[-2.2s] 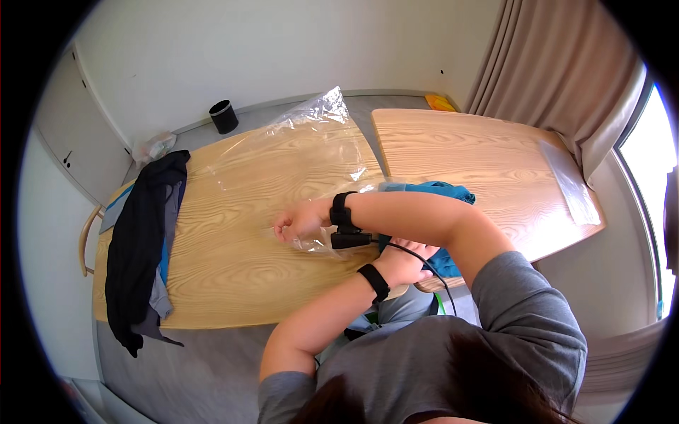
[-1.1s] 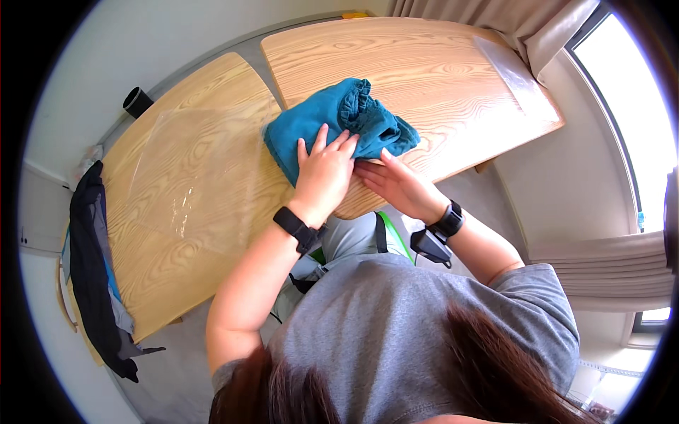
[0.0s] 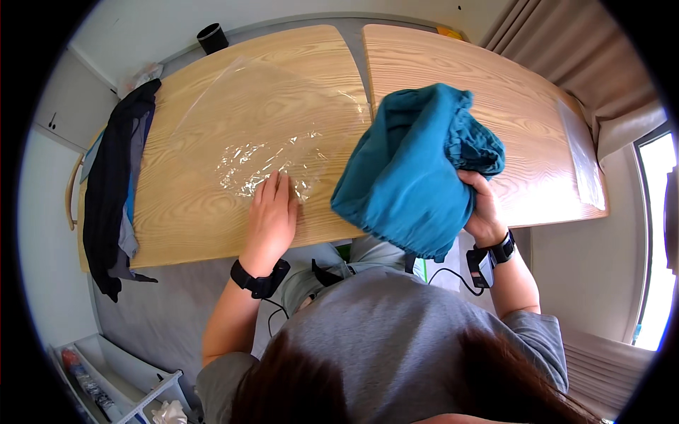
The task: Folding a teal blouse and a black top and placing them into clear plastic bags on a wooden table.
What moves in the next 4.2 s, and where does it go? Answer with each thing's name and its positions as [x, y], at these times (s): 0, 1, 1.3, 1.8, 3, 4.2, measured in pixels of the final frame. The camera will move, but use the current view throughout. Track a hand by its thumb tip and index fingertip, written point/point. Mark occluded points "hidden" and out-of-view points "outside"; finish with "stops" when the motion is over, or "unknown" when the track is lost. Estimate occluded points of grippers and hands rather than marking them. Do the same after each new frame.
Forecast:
teal blouse: [416, 170] [337, 204] [337, 203] [331, 162] [261, 165] [235, 167]
clear plastic bag: [271, 132] [248, 129] [249, 127] [227, 143] [236, 155] [222, 158]
left hand: [291, 203]/[284, 175] [257, 207]/[254, 160] [260, 210]/[264, 165] [264, 221]/[264, 175] [346, 232]/[326, 199] [338, 249]/[324, 220]
right hand: [460, 171]/[447, 164] [356, 177]/[343, 178] [355, 175]/[344, 179] [351, 140]/[340, 146] [283, 148]/[269, 154] [279, 202]/[235, 185]

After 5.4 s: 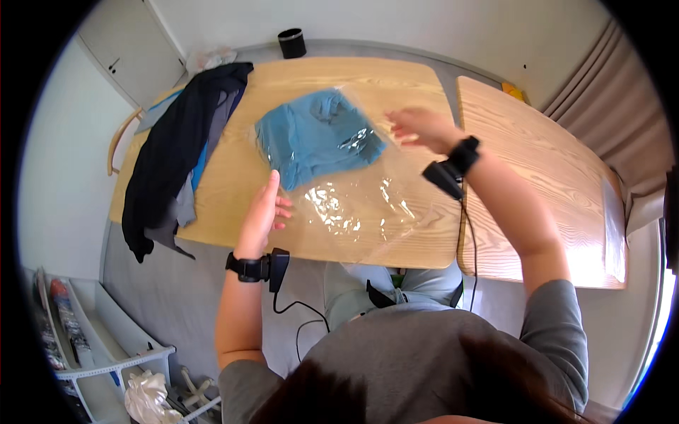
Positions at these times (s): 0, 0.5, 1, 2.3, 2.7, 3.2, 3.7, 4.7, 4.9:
teal blouse: [316, 136] [346, 150] [412, 171] [413, 202] [400, 197] [410, 193] [410, 193] [410, 193] [407, 198]
clear plastic bag: [337, 170] [351, 181] [410, 210] [414, 203] [411, 199] stops
left hand: [279, 176]/[282, 189] [301, 198]/[298, 185] [331, 207]/[332, 179] [335, 214]/[339, 234] [336, 212]/[340, 232] [404, 219]/[412, 174] [401, 230]/[407, 182] [345, 180]/[347, 153] [328, 221]/[322, 206]
right hand: [385, 111]/[392, 127] [416, 172]/[416, 176] [488, 231]/[488, 203] [486, 219]/[477, 236] [434, 231]/[436, 208] [407, 220]/[404, 189] [414, 230]/[401, 198] [484, 203]/[491, 181] [484, 223]/[485, 212]

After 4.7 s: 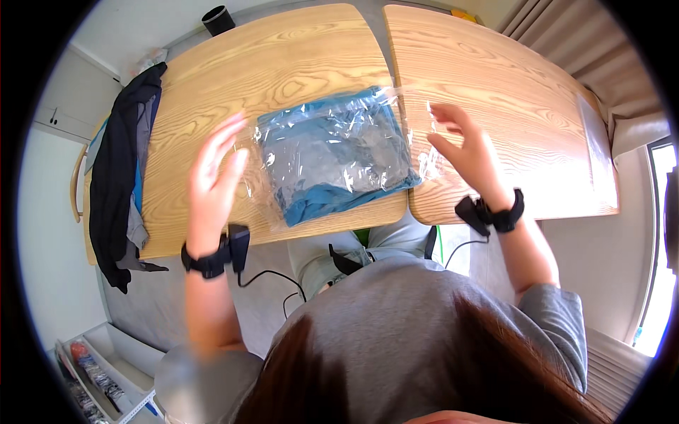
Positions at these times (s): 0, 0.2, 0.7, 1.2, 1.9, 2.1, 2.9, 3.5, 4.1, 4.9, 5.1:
teal blouse: [334, 155] [334, 153] [339, 157] [330, 158] [325, 155] [325, 155] [325, 155] [325, 155] [329, 158] [306, 159] [281, 125]
clear plastic bag: [337, 155] [338, 151] [342, 155] [337, 158] [330, 155] [330, 155] [330, 155] [330, 155] [332, 158] [309, 157] [286, 123]
left hand: [247, 160]/[243, 129] [251, 204]/[244, 189] [258, 198]/[269, 214] [264, 200]/[269, 220] [330, 196]/[317, 142] [332, 198]/[317, 145] [316, 187]/[311, 143] [319, 190]/[313, 152] [284, 185]/[285, 158] [212, 184]/[219, 170] [183, 150]/[199, 135]
right hand: [427, 140]/[431, 112] [434, 162]/[436, 148] [443, 141]/[438, 158] [388, 186]/[389, 157] [330, 195]/[318, 155] [329, 198]/[318, 156] [347, 184]/[339, 140] [357, 184]/[350, 142] [348, 211]/[336, 177] [391, 158]/[411, 84] [364, 130]/[369, 81]

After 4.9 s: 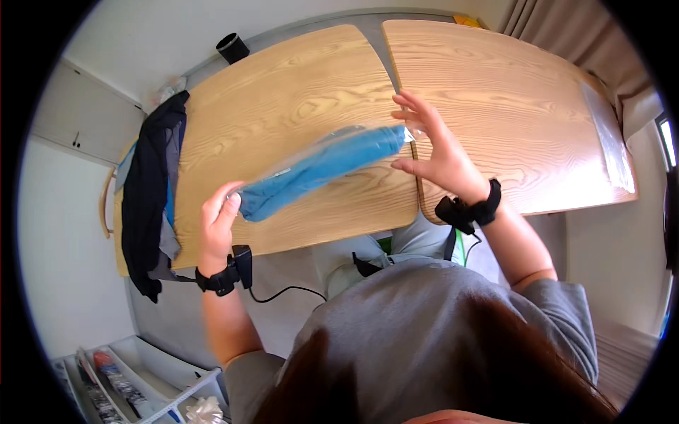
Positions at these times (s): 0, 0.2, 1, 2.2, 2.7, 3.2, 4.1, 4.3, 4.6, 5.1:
teal blouse: [320, 170] [298, 142] [336, 172] [333, 176] [333, 176] [331, 173] [334, 153] [337, 152] [402, 94] [503, 63]
clear plastic bag: [323, 167] [301, 140] [334, 172] [333, 176] [333, 176] [331, 173] [334, 153] [337, 152] [402, 96] [503, 63]
left hand: [239, 195]/[245, 184] [212, 167]/[225, 154] [276, 205]/[275, 211] unknown
right hand: [396, 163]/[403, 93] [371, 140]/[371, 96] [384, 136]/[391, 142] unknown

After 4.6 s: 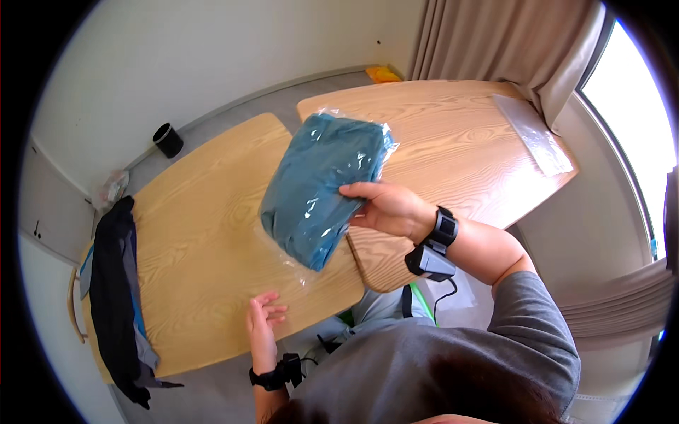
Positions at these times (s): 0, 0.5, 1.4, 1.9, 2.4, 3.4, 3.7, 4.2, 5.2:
teal blouse: [321, 187] [415, 111] [458, 97] stops
clear plastic bag: [321, 189] [415, 111] [458, 97] stops
black hooded top: [112, 297] [112, 297] [112, 297] [109, 295] [140, 237] [240, 219] [223, 239] [170, 349] [321, 241]
left hand: [249, 300]/[271, 296] [247, 294]/[270, 296] [151, 303]/[142, 299] [113, 307]/[107, 307] [160, 177]/[157, 168] [299, 251]/[292, 237] [213, 310]/[192, 269] unknown
right hand: [345, 186]/[335, 183] [436, 118]/[434, 121] [444, 138]/[445, 141] [424, 156]/[428, 158] [404, 147]/[403, 145] [400, 107]/[394, 94] [353, 156]/[336, 129] [287, 172]/[273, 165] [473, 135]/[472, 127]

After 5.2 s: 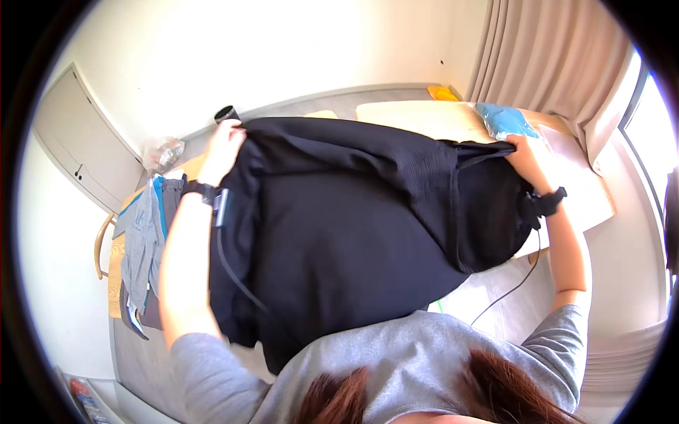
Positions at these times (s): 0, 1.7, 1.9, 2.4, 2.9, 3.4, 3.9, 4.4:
black hooded top: [355, 228] [332, 234] [333, 234] [319, 222] [317, 219] [311, 230] [321, 210] [345, 231]
left hand: [235, 133]/[231, 125] [266, 283]/[256, 274] [266, 294]/[256, 286] [182, 204]/[184, 208] [181, 189]/[182, 190] [194, 207]/[191, 210] [212, 258]/[206, 234] [224, 275]/[212, 248]
right hand: [505, 153]/[505, 147] [339, 160]/[342, 138] [334, 171]/[331, 152] [380, 93]/[376, 96] [352, 103]/[350, 86] [324, 142]/[314, 117] [435, 187]/[427, 167] [503, 233]/[480, 218]

